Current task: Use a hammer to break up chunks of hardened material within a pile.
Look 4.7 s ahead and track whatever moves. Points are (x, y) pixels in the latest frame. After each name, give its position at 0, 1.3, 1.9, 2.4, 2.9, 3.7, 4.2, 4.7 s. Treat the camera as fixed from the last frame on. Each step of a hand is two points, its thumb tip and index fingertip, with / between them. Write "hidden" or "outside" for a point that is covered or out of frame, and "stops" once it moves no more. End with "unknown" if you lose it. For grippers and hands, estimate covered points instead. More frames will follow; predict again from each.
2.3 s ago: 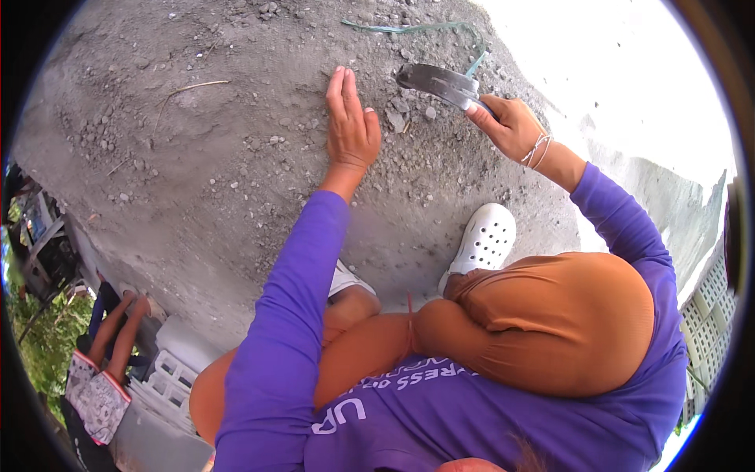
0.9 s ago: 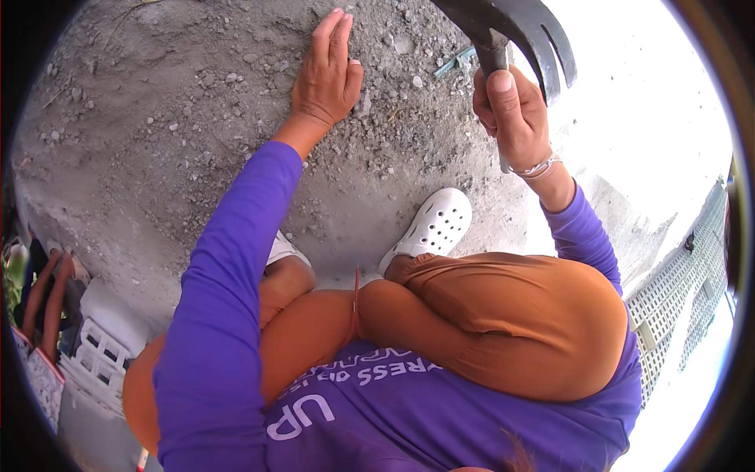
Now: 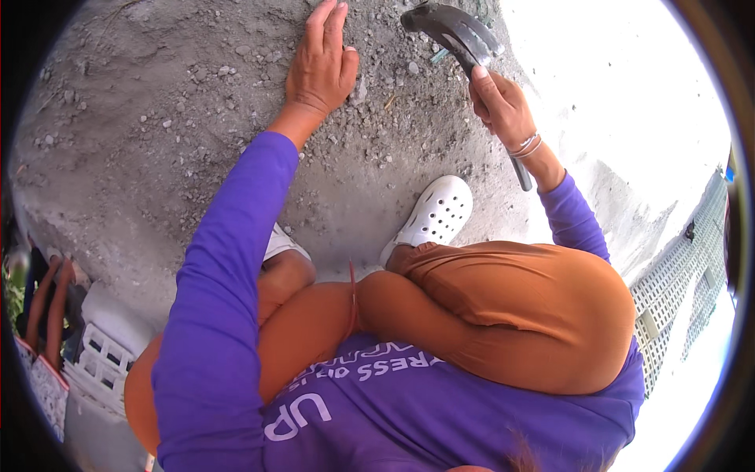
black claw hammer: (474, 73) (489, 114) (469, 110) (476, 98) (470, 100) (530, 106) (488, 104) (463, 86)
left hand: (346, 43)/(340, 3) (407, 92)/(416, 52) (387, 84)/(397, 44) (388, 80)/(397, 42) (385, 78)/(398, 39) (375, 79)/(388, 41) (372, 86)/(380, 47) (365, 77)/(371, 35)
right hand: (478, 72)/(475, 108) (488, 108)/(483, 142) (466, 106)/(464, 129) (473, 96)/(467, 120) (470, 107)/(465, 130) (538, 104)/(513, 137) (489, 102)/(479, 133) (460, 86)/(454, 119)

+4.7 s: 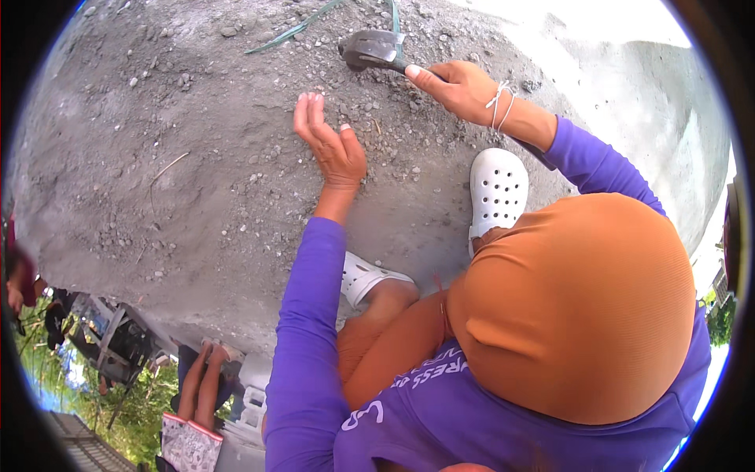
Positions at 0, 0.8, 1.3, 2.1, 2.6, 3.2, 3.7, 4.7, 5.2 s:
black claw hammer: (415, 71) (474, 57) (508, 52) (498, 50) (505, 47) (435, 47) (426, 59) (453, 19) (447, 32)
green plastic twine strip: (328, 7) (328, 7) (328, 7) (328, 7) outside (319, 25) stops
rounded gray hardened chunk: (229, 31) (229, 31) (229, 31) (229, 31) (264, 62) (305, 104) (309, 109) (365, 41) (365, 41)
left hand: (343, 123)/(315, 94) (405, 175)/(409, 137) (440, 148)/(443, 104) (501, 130)/(503, 87) (290, 38)/(272, 13) (331, 124)/(321, 99) (345, 118)/(322, 104) (360, 114)/(341, 77) (335, 98)/(314, 65)
right hand: (405, 77)/(440, 101) (472, 61)/(484, 93) (512, 42)/(514, 83) (497, 41)/(503, 81) (506, 44)/(518, 83) (430, 44)/(457, 82) (421, 61)/(450, 88) (457, 39)/outside (461, 53)/(438, 16)

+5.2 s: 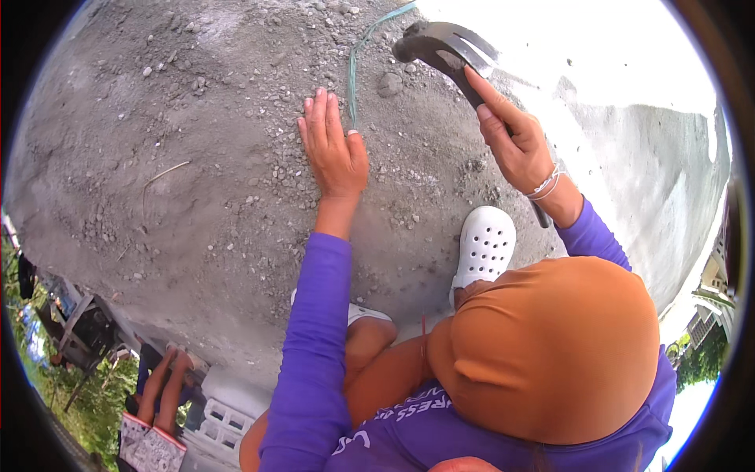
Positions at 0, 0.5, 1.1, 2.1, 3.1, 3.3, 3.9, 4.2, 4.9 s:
black claw hammer: (473, 92) (440, 103) (448, 98) (461, 99) (436, 179) (463, 189) (467, 123) (485, 161) (444, 145)
right hand: (482, 114)/(468, 74) (450, 130)/(426, 93) (452, 115)/(429, 73) (472, 122)/(453, 74) (446, 200)/(420, 170) (466, 207)/(430, 178) (473, 138)/(459, 103) (487, 175)/(468, 138) (454, 156)/(434, 129)

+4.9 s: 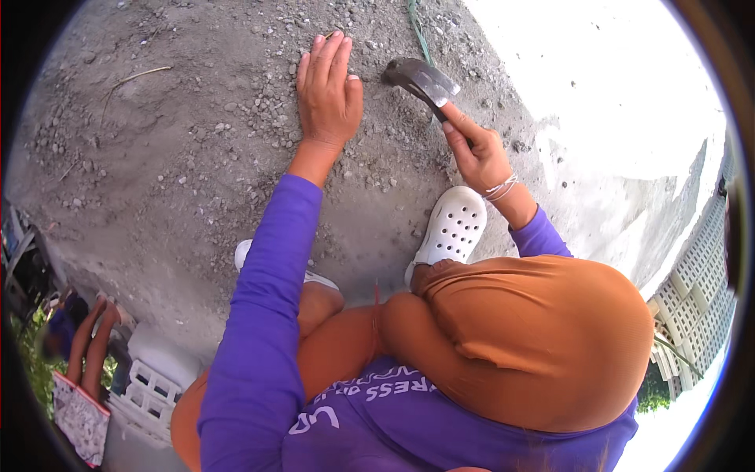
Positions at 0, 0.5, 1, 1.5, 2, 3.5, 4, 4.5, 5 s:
black claw hammer: (442, 114) (442, 113) (530, 89) (531, 106) (528, 105) (430, 69) (467, 85) (463, 92) (464, 91)
green plastic twine strip: (414, 18) (414, 18) (414, 18) (423, 15) (396, 5) outside stops
left hand: (349, 72)/(351, 38) (346, 72)/(349, 38) (442, 206)/(468, 171) (412, 136)/(429, 91) (377, 113)/(393, 71) (332, 102)/(316, 60) (284, 107)/(251, 94) (265, 103)/(227, 102) (409, 140)/(409, 93)
right hand: (449, 128)/(437, 97) (450, 128)/(442, 97) (524, 86)/(531, 66) (528, 102)/(530, 79) (530, 105)/(530, 84) (433, 76)/(427, 43) (460, 92)/(461, 55) (457, 94)/(454, 55) (463, 97)/(461, 55)

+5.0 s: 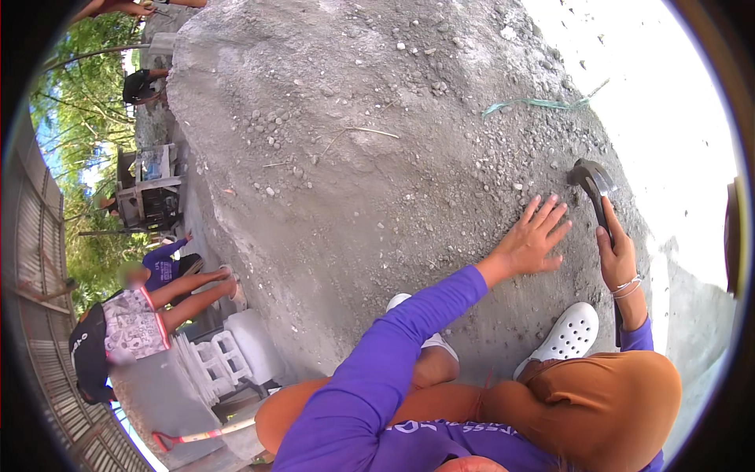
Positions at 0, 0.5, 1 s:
left hand: (559, 257)/(566, 218) (543, 238)/(551, 216) (511, 214)/(506, 175)

